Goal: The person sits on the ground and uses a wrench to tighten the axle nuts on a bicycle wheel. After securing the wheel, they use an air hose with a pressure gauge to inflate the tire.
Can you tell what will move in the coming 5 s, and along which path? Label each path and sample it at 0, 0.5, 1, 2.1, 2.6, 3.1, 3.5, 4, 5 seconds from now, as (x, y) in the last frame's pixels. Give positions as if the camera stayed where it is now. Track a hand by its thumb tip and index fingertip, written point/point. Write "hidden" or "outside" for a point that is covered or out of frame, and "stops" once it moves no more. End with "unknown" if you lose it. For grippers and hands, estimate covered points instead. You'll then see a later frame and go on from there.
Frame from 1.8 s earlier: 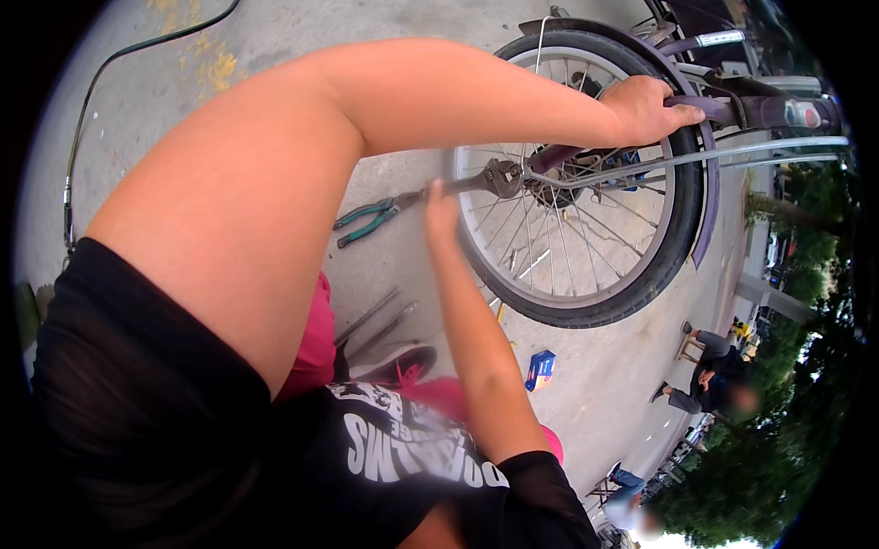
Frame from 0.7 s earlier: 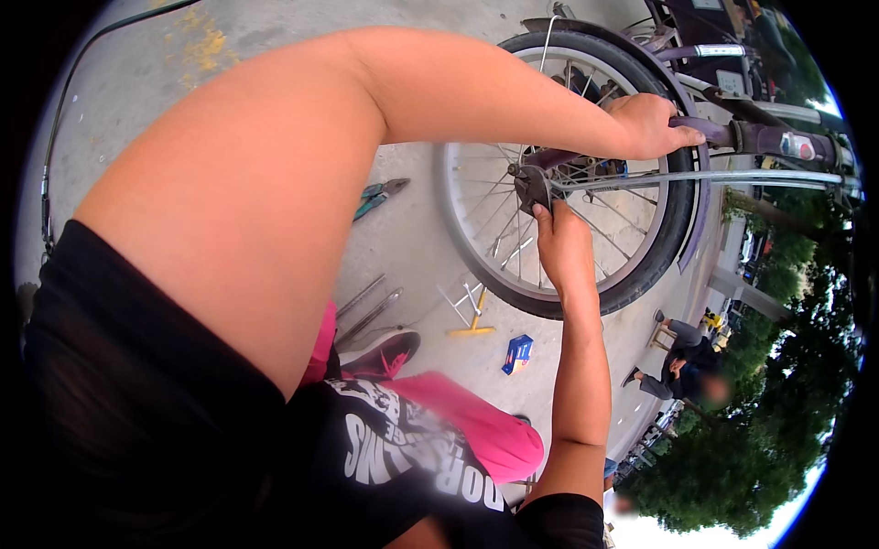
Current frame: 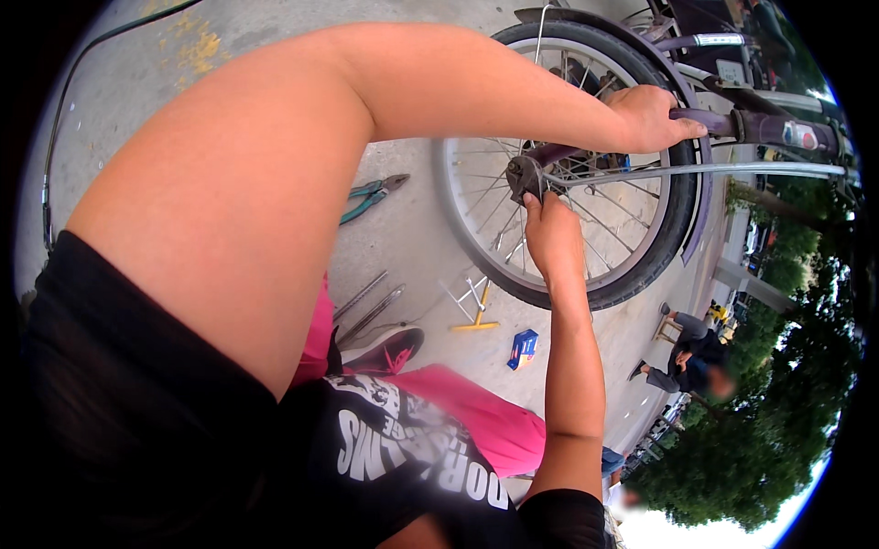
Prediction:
adjustable wrench: (537, 203) (469, 190) (473, 233) (550, 209) (541, 226) (466, 176) (441, 215) (538, 233) (478, 205)
spoked front wheel with purple fork and fender: (558, 170) (554, 170) (556, 167) (556, 168) (557, 170) (556, 169) (556, 165) (560, 166) (578, 167)
left hand: (701, 137)/(669, 125) (702, 135)/(669, 121) (699, 136)/(671, 122) (704, 139)/(670, 126) (703, 140)/(669, 126) (701, 136)/(670, 120) (699, 133)/(672, 117) (694, 140)/(661, 139) (693, 134)/(650, 138)
right hand: (533, 197)/(540, 214) (479, 178)/(461, 179) (476, 219)/(467, 226) (536, 190)/(549, 209) (547, 251)/(554, 268) (445, 174)/(431, 175) (425, 227)/(411, 227) (548, 267)/(550, 269) (461, 224)/(453, 229)

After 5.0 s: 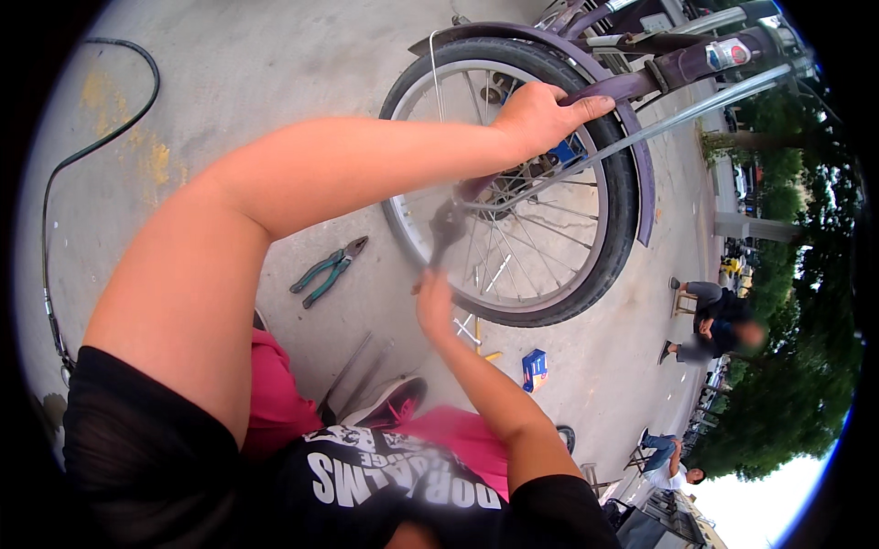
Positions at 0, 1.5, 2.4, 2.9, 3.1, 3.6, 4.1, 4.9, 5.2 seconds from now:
adjustable wrench: (439, 247) (499, 249) (432, 242) (415, 267) (450, 280) (493, 259) (494, 244) (440, 245) (419, 223)
left hand: (610, 107)/(572, 129) (594, 110)/(550, 146) (594, 112)/(554, 146) (591, 112)/(547, 143) (600, 117)/(556, 148) (596, 118)/(550, 147) (598, 115)/(548, 145) (599, 116)/(560, 143) (590, 102)/(558, 145)
right hand: (428, 269)/(423, 276) (516, 275)/(522, 285) (410, 246)/(403, 262) (389, 276)/(380, 298) (445, 303)/(450, 319) (501, 285)/(504, 300) (509, 264)/(517, 278) (418, 258)/(411, 273) (398, 215)/(384, 229)

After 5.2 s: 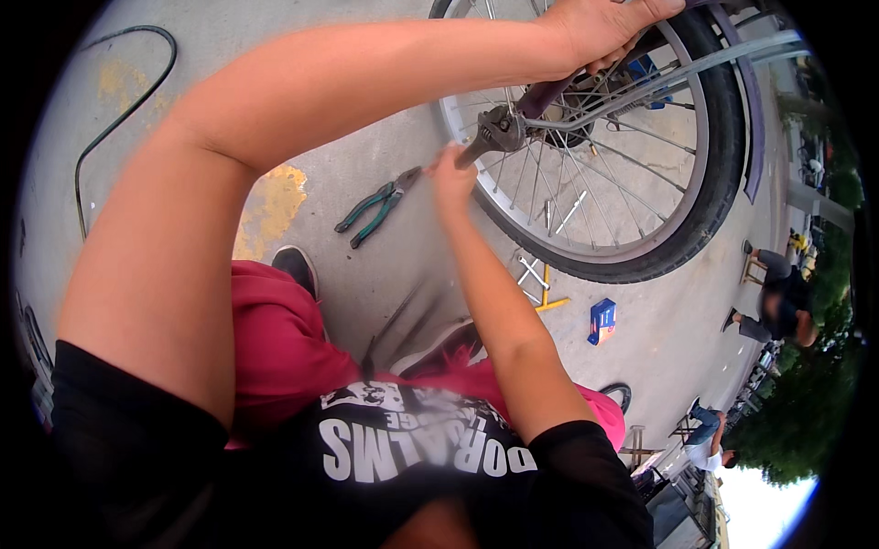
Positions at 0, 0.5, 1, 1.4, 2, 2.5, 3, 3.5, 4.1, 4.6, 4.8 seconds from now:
adjustable wrench: (477, 148) (511, 219) (563, 190) (554, 160) (538, 188) (479, 155) (487, 207) (536, 206) (555, 160) (520, 190) (493, 177)
spoked front wheel with purple fork and fender: (574, 117) (565, 112) (562, 108) (559, 102) (568, 103) (573, 116) (584, 109) (575, 110) (570, 105) (576, 118) (578, 118)
left hand: outside/(639, 50) (684, 11)/(628, 50) (688, 9)/(629, 50) (683, 13)/(625, 44) (680, 8)/(631, 49) outside/(636, 44) (678, 3)/(623, 43) outside/(614, 21) outside/(619, 27) outside/(615, 16) outside/(621, 19)
right hand: (452, 140)/(436, 156) (503, 240)/(501, 253) (583, 218)/(597, 245) (581, 176)/(599, 207) (532, 219)/(545, 226) (452, 159)/(447, 176) (462, 230)/(459, 244) (544, 244)/(545, 255) (571, 177)/(584, 204) (508, 222)/(513, 231) (472, 209)/(472, 223)

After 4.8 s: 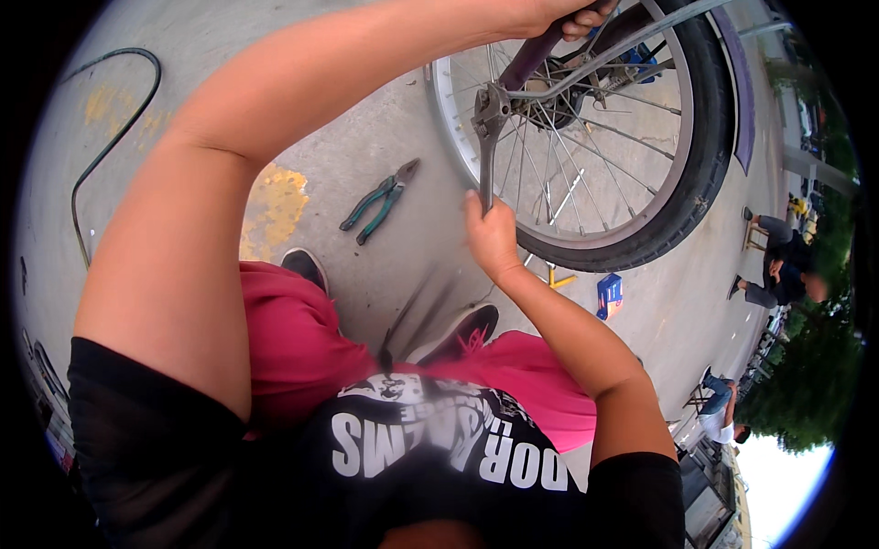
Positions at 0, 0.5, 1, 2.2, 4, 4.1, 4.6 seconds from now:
adjustable wrench: (486, 162) (456, 138) (404, 103) (406, 258) stops
spoked front wheel with purple fork and fender: (560, 99) (577, 107) (539, 104) (593, 120) (621, 116) (615, 105) (580, 86)
left hand: outside/(593, 1) outside outside outside outside outside outside
right hand: (469, 194)/(470, 207) (435, 158)/(436, 166) (392, 124)/(390, 126) (631, 225)/(592, 164) (640, 224)/(586, 169) (656, 207)/(597, 156) (495, 289)/(519, 247)

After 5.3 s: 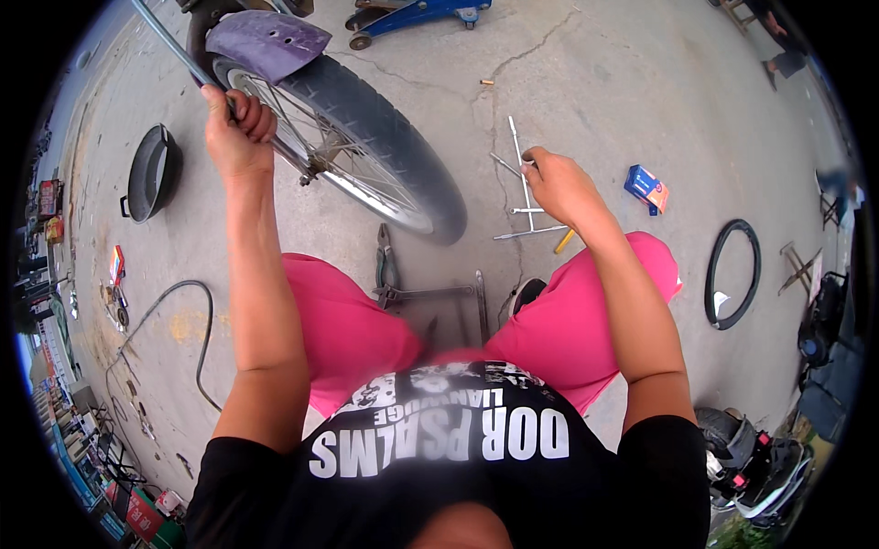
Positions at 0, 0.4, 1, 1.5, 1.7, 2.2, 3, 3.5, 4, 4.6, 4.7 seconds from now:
spoked front wheel with purple fork and fender: (336, 151) (344, 137) (339, 148) (328, 151) (322, 157) (337, 155) (361, 129) (363, 122) (352, 132) (347, 142) (344, 143)
left hand: (200, 90)/(237, 115) (211, 86)/(244, 113) (209, 101)/(240, 126) (223, 117)/(236, 110) (222, 117)/(234, 110) (234, 119)/(245, 111) (283, 109)/(285, 105) (291, 110)/(286, 101) (287, 116)/(280, 106) (274, 114)/(279, 112) (271, 113)/(278, 111)
right hand: (528, 169)/(532, 163) (516, 157)/(521, 159) (597, 169)/(595, 173) (605, 246)/(602, 248) (559, 256)/(558, 257) (510, 303)/(513, 291) (475, 171)/(467, 173) (423, 197)/(423, 194) (417, 206)/(417, 200) (415, 204)/(404, 202) (414, 201)/(403, 200)

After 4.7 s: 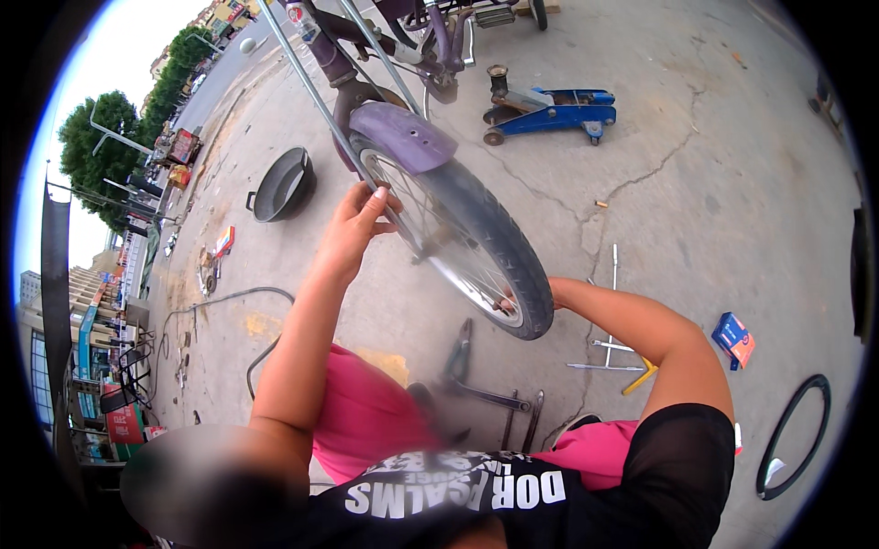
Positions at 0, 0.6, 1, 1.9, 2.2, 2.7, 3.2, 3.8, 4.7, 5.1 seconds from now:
adjustable wrench: (481, 394) (481, 394) (481, 394) (481, 394) (481, 394) (481, 394) (470, 390) (620, 338) (610, 334) (626, 324)
spoked front wheel with purple fork and fender: (448, 233) (457, 231) (457, 232) (470, 226) stops
left hand: (382, 189)/(391, 187) (382, 183)/(392, 183) (382, 182)/(392, 184) (386, 182)/(396, 183) (386, 183)/(396, 186) (290, 236)/(314, 217) (378, 303)/(382, 309) (457, 365)/(448, 356) (456, 368)/(455, 369) (457, 369)/(458, 371)
right hand: (498, 306)/(491, 302) (507, 301)/(497, 300) (504, 302)/(493, 300) (500, 308)/(502, 305) (499, 304)/(504, 308) (532, 394)/(540, 384) (505, 403)/(501, 392) (647, 346)/(647, 337) (617, 345)/(629, 342) (641, 336)/(647, 325)

